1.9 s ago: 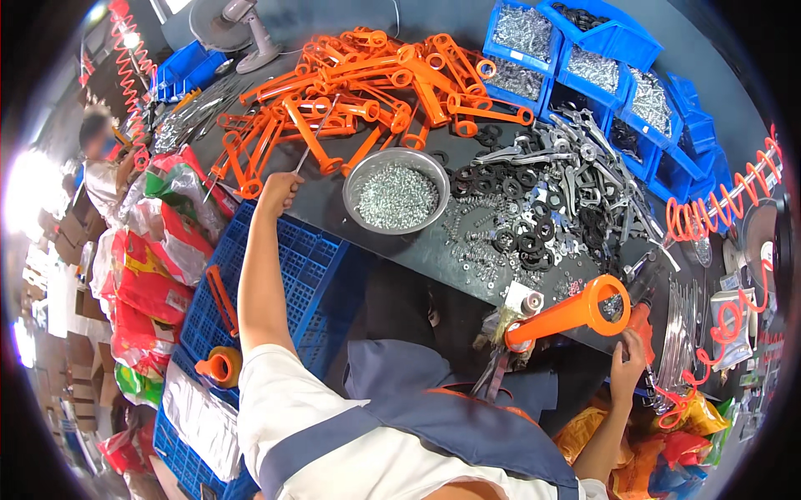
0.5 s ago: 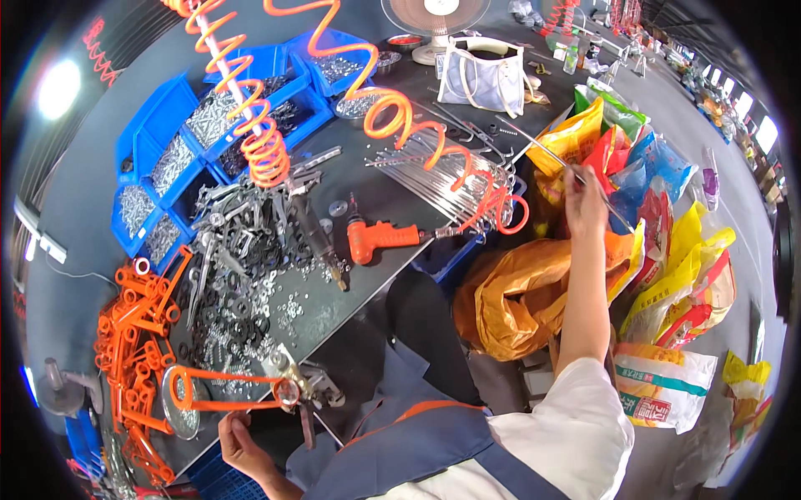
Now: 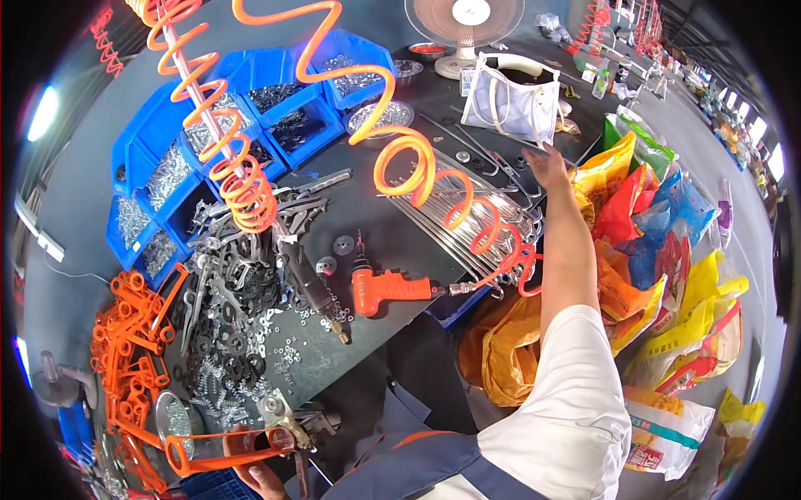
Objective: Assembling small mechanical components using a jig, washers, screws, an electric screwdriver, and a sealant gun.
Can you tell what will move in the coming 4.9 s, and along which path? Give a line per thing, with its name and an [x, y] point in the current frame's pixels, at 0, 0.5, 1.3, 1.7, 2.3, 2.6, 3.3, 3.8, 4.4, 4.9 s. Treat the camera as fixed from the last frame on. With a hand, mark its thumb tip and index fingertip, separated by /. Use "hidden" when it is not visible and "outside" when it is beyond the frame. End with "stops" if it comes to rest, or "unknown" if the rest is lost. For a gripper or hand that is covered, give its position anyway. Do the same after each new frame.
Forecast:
assembled orange caulking gun: [248, 447] [240, 437] [206, 496] [220, 482] [240, 429] [232, 431] [229, 429] [229, 434] [225, 433] [227, 427]
black pneumatic driver: [309, 281] [309, 281] [309, 281] [309, 281] [309, 281] [309, 281] [320, 247] [314, 314] [275, 316] [266, 329]
round metal plunger disc: [325, 266] hidden hidden hidden [310, 342] [275, 396] [231, 391] [248, 376] [258, 367] [249, 331]
left hand: [251, 469]/[227, 432] [234, 455]/[250, 410] [182, 493]/[188, 459] [232, 479]/[265, 443] [260, 447]/[266, 409] [260, 445]/[257, 406] [245, 439]/[250, 403] [247, 437]/[258, 406] [250, 437]/[259, 405] [249, 424]/[259, 396]
right hand: [546, 144]/[538, 147] [578, 238]/[572, 241] [288, 457]/[303, 481] [308, 411]/[304, 398] [260, 398]/[251, 389] [230, 435]/[214, 432] [308, 280]/[314, 255] [306, 312]/[301, 288] [274, 320]/[269, 301] [266, 325]/[268, 326]

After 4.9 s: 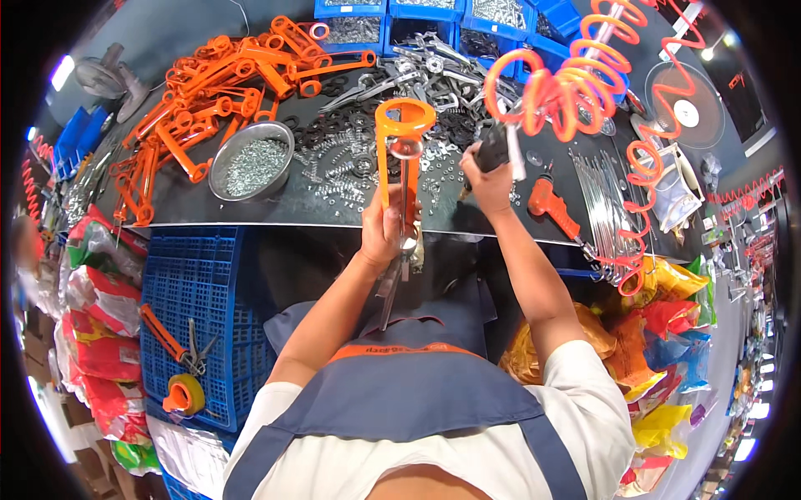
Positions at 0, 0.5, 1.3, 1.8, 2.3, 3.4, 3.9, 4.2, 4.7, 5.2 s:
assembled orange caulking gun: [402, 187] [399, 188] [401, 184] [245, 227] [202, 263] [187, 352] stops
black pneumatic driver: [491, 152] [441, 19] [549, 24] [509, 159] stops
silver trigger handle: hidden hidden hidden hidden hidden [340, 74] [376, 243] [362, 242] [351, 280] [391, 245]
round metal plunger disc: [404, 147] [409, 157] [409, 155] [180, 199] [193, 212] hidden hidden hidden hidden hidden
small steel spring: hidden hidden hidden hidden hidden hidden hidden hidden [435, 221] [408, 223]
left hand: [389, 208]/[402, 196] [414, 209]/[406, 195] [412, 201]/[408, 197] [256, 206]/[268, 211] [224, 279]/[220, 260] [338, 98]/[331, 92] [375, 267]/[374, 239] [356, 248]/[361, 210] [352, 257]/[348, 237] [395, 243]/[388, 221]
right hand: [464, 152]/[467, 153] [411, 23]/[414, 3] [510, 14]/[513, 9] [405, 234]/[418, 185] [333, 289]/[322, 271] [378, 241]/[377, 234] [392, 244]/[394, 253] [373, 256]/[379, 260] [440, 220]/[442, 212] [411, 234]/[419, 220]

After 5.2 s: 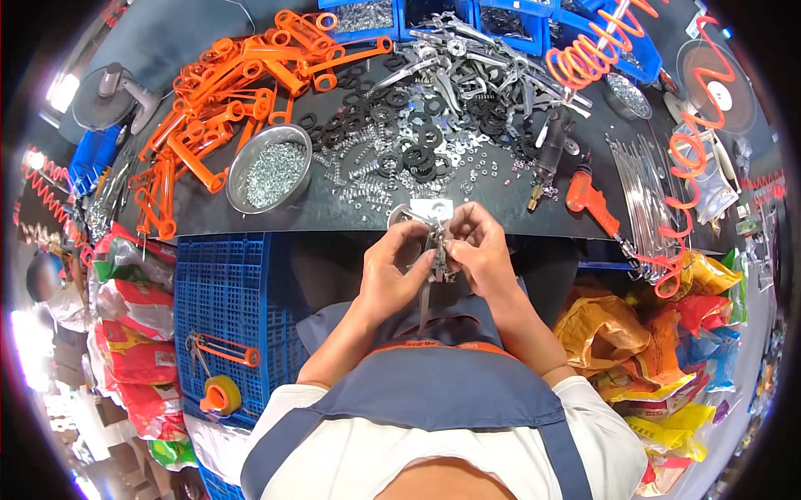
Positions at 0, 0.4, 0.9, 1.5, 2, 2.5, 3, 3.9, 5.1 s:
silver trigger handle: [427, 256] [408, 252] [379, 262] [381, 272] [403, 276] [403, 287] [403, 283] [380, 272] [312, 246]
long thin steel rod: hidden hidden hidden hidden hidden hidden hidden [603, 300] [413, 271]
small metal plate: hidden hidden hidden hidden [450, 220] [400, 251] [407, 250] hidden hidden
small steel spring: [444, 232] [422, 247] [382, 240] hidden hidden hidden hidden hidden hidden
left hand: [431, 254]/[423, 230] [419, 263]/[407, 246] [382, 249]/[375, 236] [372, 241]/[371, 229] [395, 245]/[395, 233] [398, 253]/[402, 239] [393, 255]/[397, 233] [373, 237]/[384, 223] [341, 249]/[320, 221]
right hand: [448, 245]/[456, 229] [420, 262]/[430, 242] [390, 246]/[395, 236] [476, 143]/[481, 138] [447, 225]/[449, 214] [419, 269]/[409, 256] [438, 289]/[444, 262] [598, 315]/[591, 309] [486, 320]/[466, 298]

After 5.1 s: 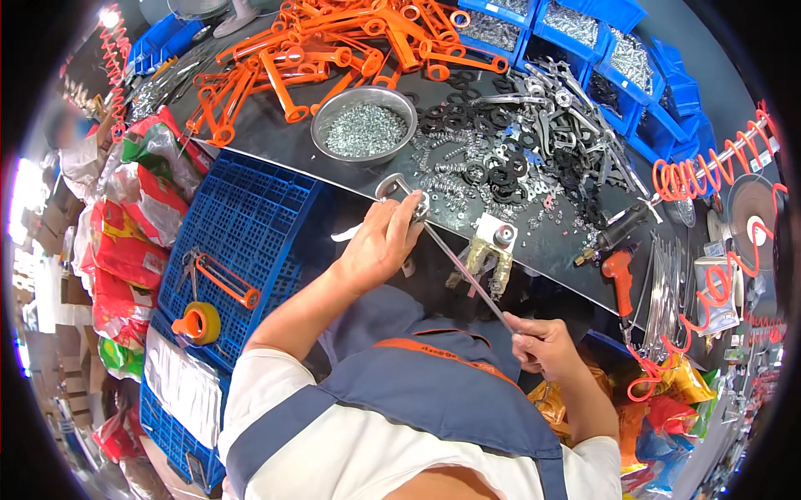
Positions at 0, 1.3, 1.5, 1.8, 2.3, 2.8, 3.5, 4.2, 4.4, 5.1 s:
silver trigger handle: [390, 210] [468, 286] [465, 277] [456, 266] [494, 271] [495, 275] [448, 297] [464, 295] stops
long thin steel rod: [466, 272] [469, 327] [503, 322] [493, 307] [518, 316] [519, 320] [484, 330] [496, 329] stops
left hand: [413, 226]/[414, 190] [447, 312]/[463, 275] [478, 310]/[498, 282] [479, 277]/[487, 259] [512, 280]/[509, 259] [506, 294]/[509, 281] [464, 309]/[466, 303] [482, 307]/[482, 303] stops
right hand: [514, 339]/[505, 313] [507, 305]/[477, 283] [522, 247]/[516, 243] [542, 201]/[549, 204] [522, 276]/[524, 265] [516, 285]/[513, 265] [464, 172]/[463, 169] [556, 192]/[558, 192] [566, 189]/[566, 188] [552, 189]/[555, 178]

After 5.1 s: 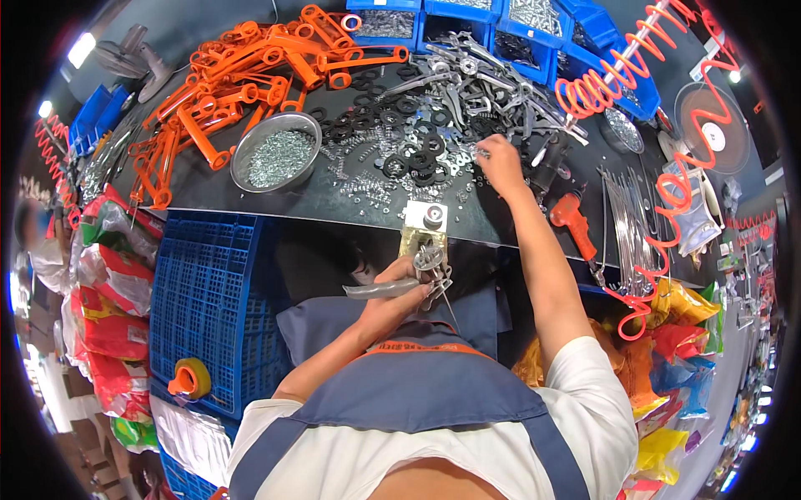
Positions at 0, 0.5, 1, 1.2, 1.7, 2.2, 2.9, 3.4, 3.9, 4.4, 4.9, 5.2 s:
silver trigger handle: [403, 285] [422, 282] [422, 285] [383, 272] [422, 290] [423, 281] stops
long thin steel rod: [448, 304] [461, 311] [459, 310] [441, 289] hidden hidden hidden hidden hidden hidden hidden hidden
black ring washer: hidden hidden hidden hidden [430, 165] [436, 215] [424, 250] stops
orange caulking gun frame: [202, 137] [202, 137] [202, 137] [202, 137] [202, 137] [202, 137] [202, 137] [202, 137] [202, 137] [197, 139] [192, 161] [199, 195]
left hand: [428, 289]/[426, 287] [443, 290]/[442, 284] [442, 287]/[445, 244] [406, 268]/[414, 237] [443, 280]/[436, 249] [396, 270]/[400, 244] [409, 268]/[421, 253] [416, 272]/[422, 260] [240, 195]/[236, 186] [220, 151]/[223, 156] [182, 200]/[197, 186] [227, 257]/[233, 210]
right hand: [480, 156]/[480, 145] [448, 244]/[439, 225] [482, 240]/[476, 221] [480, 254]/[475, 242] [430, 171]/[428, 160] [454, 213]/[448, 210] [444, 254]/[439, 242] [466, 214]/[457, 203] [457, 139]/[454, 134] [441, 148]/[444, 144] [486, 157]/[487, 146] [580, 164]/[583, 160]

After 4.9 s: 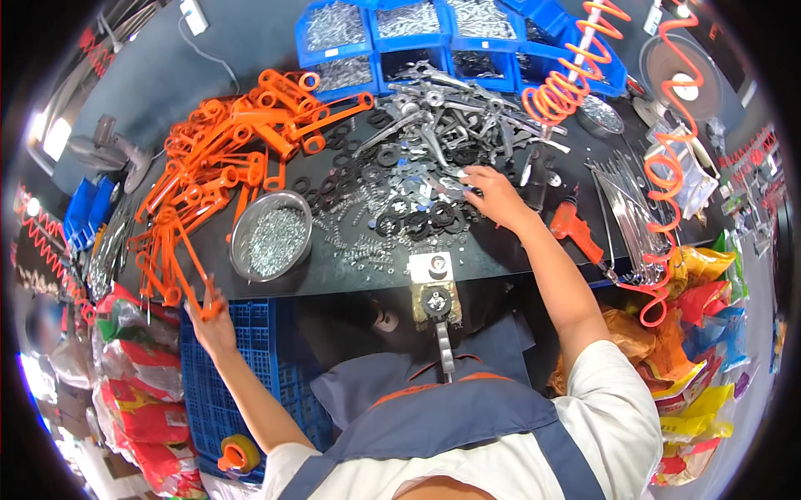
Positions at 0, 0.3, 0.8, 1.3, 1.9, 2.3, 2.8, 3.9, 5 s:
orange caulking gun frame: [188, 265] [205, 311] [390, 255] [422, 261] [416, 257] [411, 260] [411, 259] [389, 253] [389, 253]
round metal disc with holes: [553, 179] [553, 179] [553, 177] [493, 292] [435, 306] stops
orange pistol-grip screwdriver: [571, 227] [571, 227] [571, 227] [571, 227] [571, 227] [571, 227] [571, 227] [561, 216] [519, 329]
small silver screws: hidden hidden hidden hidden hidden hidden [283, 237] [373, 321] [419, 335]
left hand: [190, 303]/[200, 286] [249, 360]/[241, 311] [426, 319]/[414, 269] [429, 325]/[425, 281] [431, 325]/[426, 307] [427, 326]/[425, 303] [290, 246]/[283, 233] [358, 317]/[364, 310] [402, 326]/[414, 340]
right hand: [468, 190]/[466, 179] [561, 164]/[562, 158] [540, 173]/[549, 172] [502, 282]/[489, 286] [435, 294]/[447, 290] [435, 296]/[442, 288] [439, 292]/[443, 287] [570, 232]/[573, 208] [509, 362]/[491, 342]

